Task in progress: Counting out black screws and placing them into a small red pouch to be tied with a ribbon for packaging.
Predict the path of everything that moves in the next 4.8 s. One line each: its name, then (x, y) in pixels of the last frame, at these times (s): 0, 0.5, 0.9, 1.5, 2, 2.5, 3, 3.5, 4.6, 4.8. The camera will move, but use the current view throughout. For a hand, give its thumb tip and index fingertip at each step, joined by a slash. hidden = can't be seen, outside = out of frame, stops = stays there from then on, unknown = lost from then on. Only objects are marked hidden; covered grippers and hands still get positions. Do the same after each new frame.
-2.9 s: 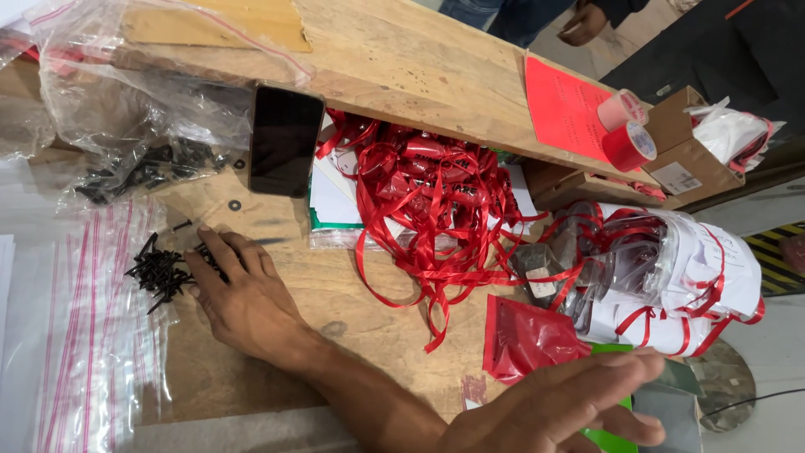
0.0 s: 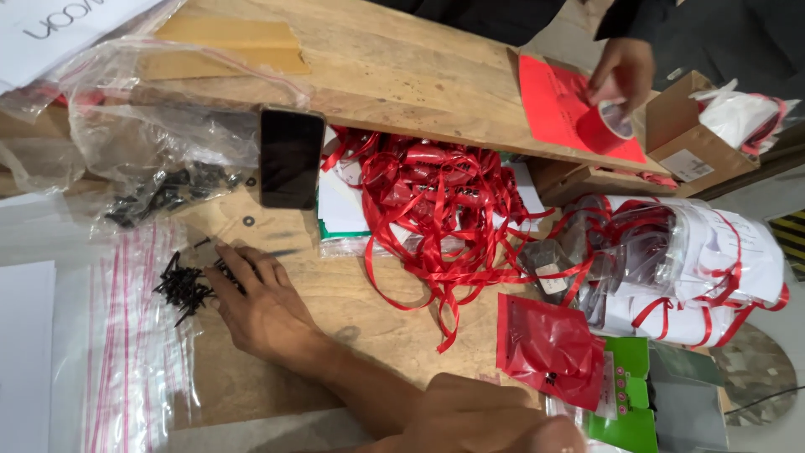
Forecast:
left hand: (565, 449)/(559, 438) (401, 308)/(291, 218) outside (532, 446)/(549, 422) outside outside/(339, 395) (202, 378)/(197, 346) (210, 362)/(214, 338) (214, 343)/(219, 320) (213, 336)/(216, 314)
right hand: (224, 308)/(215, 268) (235, 301)/(226, 262) (233, 298)/(224, 260) (218, 292)/(217, 245) (210, 300)/(222, 247) (209, 283)/(206, 236) (174, 290)/(188, 237) (199, 280)/(201, 236) (172, 265)/(177, 209) (225, 224)/(233, 189)

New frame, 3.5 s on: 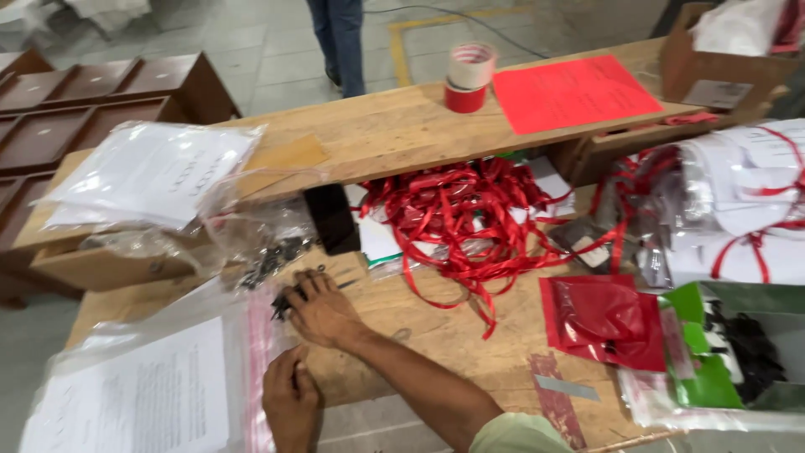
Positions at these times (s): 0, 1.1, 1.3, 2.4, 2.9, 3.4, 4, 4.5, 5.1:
small group of black screws: hidden hidden hidden (348, 327) (351, 332) (357, 339) (380, 362) (375, 373) (379, 371)
left hand: (300, 368)/(300, 352) (302, 356)/(302, 340) (302, 352)/(300, 337) (320, 355)/(312, 337) (376, 378)/(378, 367) (361, 356)/(351, 339) (361, 371)/(356, 363) (370, 378)/(361, 362) (380, 383)/(358, 357)
right hand: (290, 317)/(288, 289) (276, 312)/(275, 277) (301, 279)/(300, 255) (368, 333)/(358, 326) (396, 376)/(387, 358) (377, 350)/(363, 340) (396, 361)/(390, 355) (384, 359)/(371, 336) (383, 355)/(373, 347)

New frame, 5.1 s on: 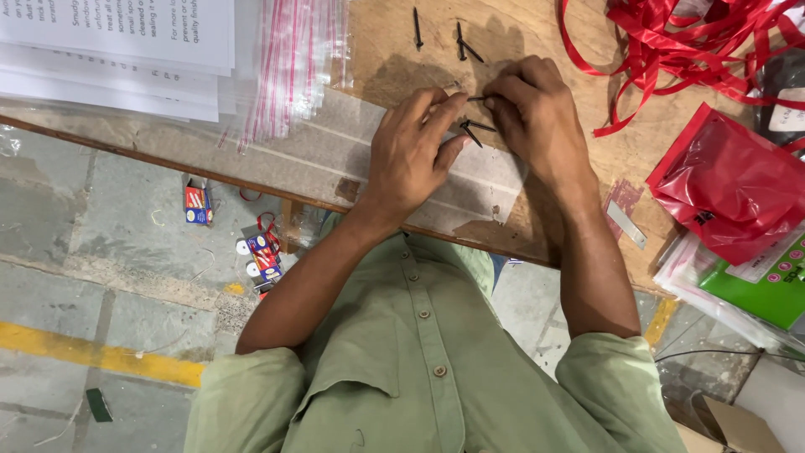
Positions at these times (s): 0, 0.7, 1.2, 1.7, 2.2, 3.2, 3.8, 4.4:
black screw: (416, 28) (416, 28) (416, 28) (416, 28) (416, 28) hidden (502, 67) (495, 113)
left hand: (468, 142)/(464, 92) (464, 140)/(467, 101) (464, 141)/(461, 99) (463, 143)/(459, 101) (459, 139)/(460, 100) (455, 53)/(458, 32) (451, 54)/(439, 4) (442, 57)/(427, 5)
right hand: (489, 107)/(487, 87) (488, 131)/(489, 106) (515, 75)/(519, 67) (497, 123)/(494, 95) (473, 152)/(480, 112) (473, 30)/(470, 32) (510, 75)/(513, 59) (513, 122)/(502, 100)

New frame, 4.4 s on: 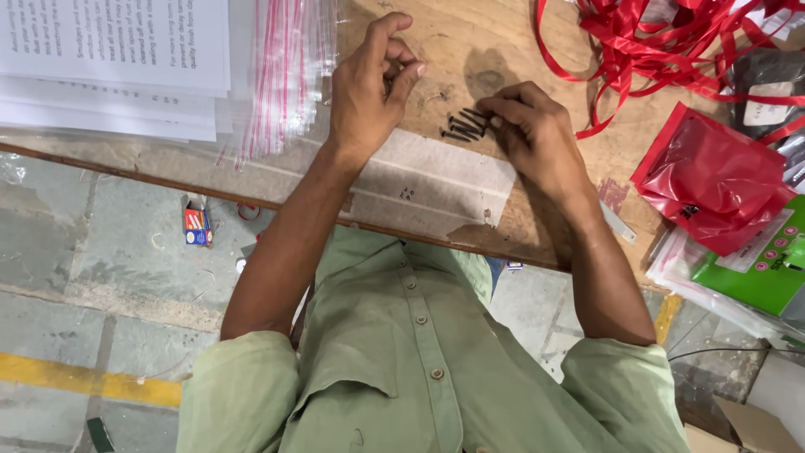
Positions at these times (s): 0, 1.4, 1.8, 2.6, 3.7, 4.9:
pair of black screws: hidden outside (463, 2) (477, 119) hidden hidden
left hand: (424, 64)/(407, 16) (402, 90)/(398, 71) (400, 95)/(397, 77) (419, 133)/(419, 118) (425, 153)/(428, 145) (433, 150)/(435, 138)
right hand: (495, 122)/(482, 102) (441, 11)/outside (466, 13)/(467, 0) (504, 98)/(495, 87) outside (468, 1)/outside

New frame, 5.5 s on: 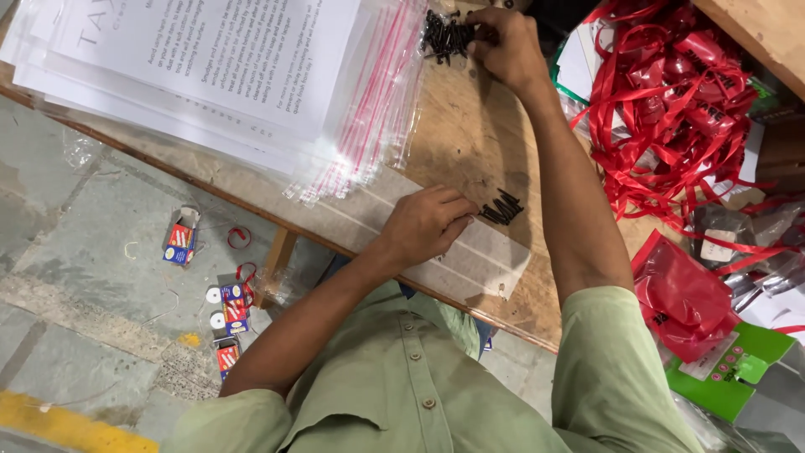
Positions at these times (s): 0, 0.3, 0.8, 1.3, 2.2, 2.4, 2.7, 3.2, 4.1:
handful of black screws: hidden hidden hidden (497, 51) (508, 152) (474, 179) (441, 180) (440, 185) (437, 186)
left hand: (469, 220)/(472, 213) (471, 219)/(471, 210) (469, 216)/(470, 209) (470, 218)/(469, 208) (470, 197)/(476, 178) (459, 166)/(469, 149) (418, 160)/(456, 148) (407, 161)/(458, 152) (407, 163)/(455, 155)
right hand: (470, 47)/(469, 15) (485, 43)/(484, 25) (489, 51)/(493, 41) (494, 56)/(500, 56) (513, 162)/(511, 152) (472, 188)/(468, 174) (532, 174)/(529, 165) (517, 195)/(518, 178) (537, 186)/(531, 169)

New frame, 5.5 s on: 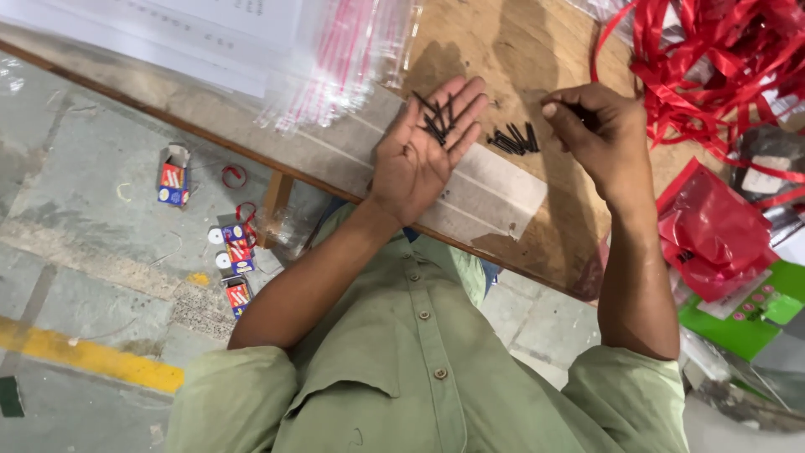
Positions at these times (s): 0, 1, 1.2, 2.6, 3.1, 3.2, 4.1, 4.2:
handful of black screws: (436, 118) (446, 132) (447, 128) stops
left hand: (406, 94)/(465, 78) (421, 104)/(473, 91) (412, 101)/(469, 87) (441, 115)/(464, 89) stops
right hand: (548, 106)/(547, 103) (483, 124)/(482, 105) (477, 131)/(483, 115) (517, 118)/(522, 104) (530, 151)/(539, 126) (532, 150)/(537, 129) (557, 149)/(568, 136) (560, 148)/(570, 137)

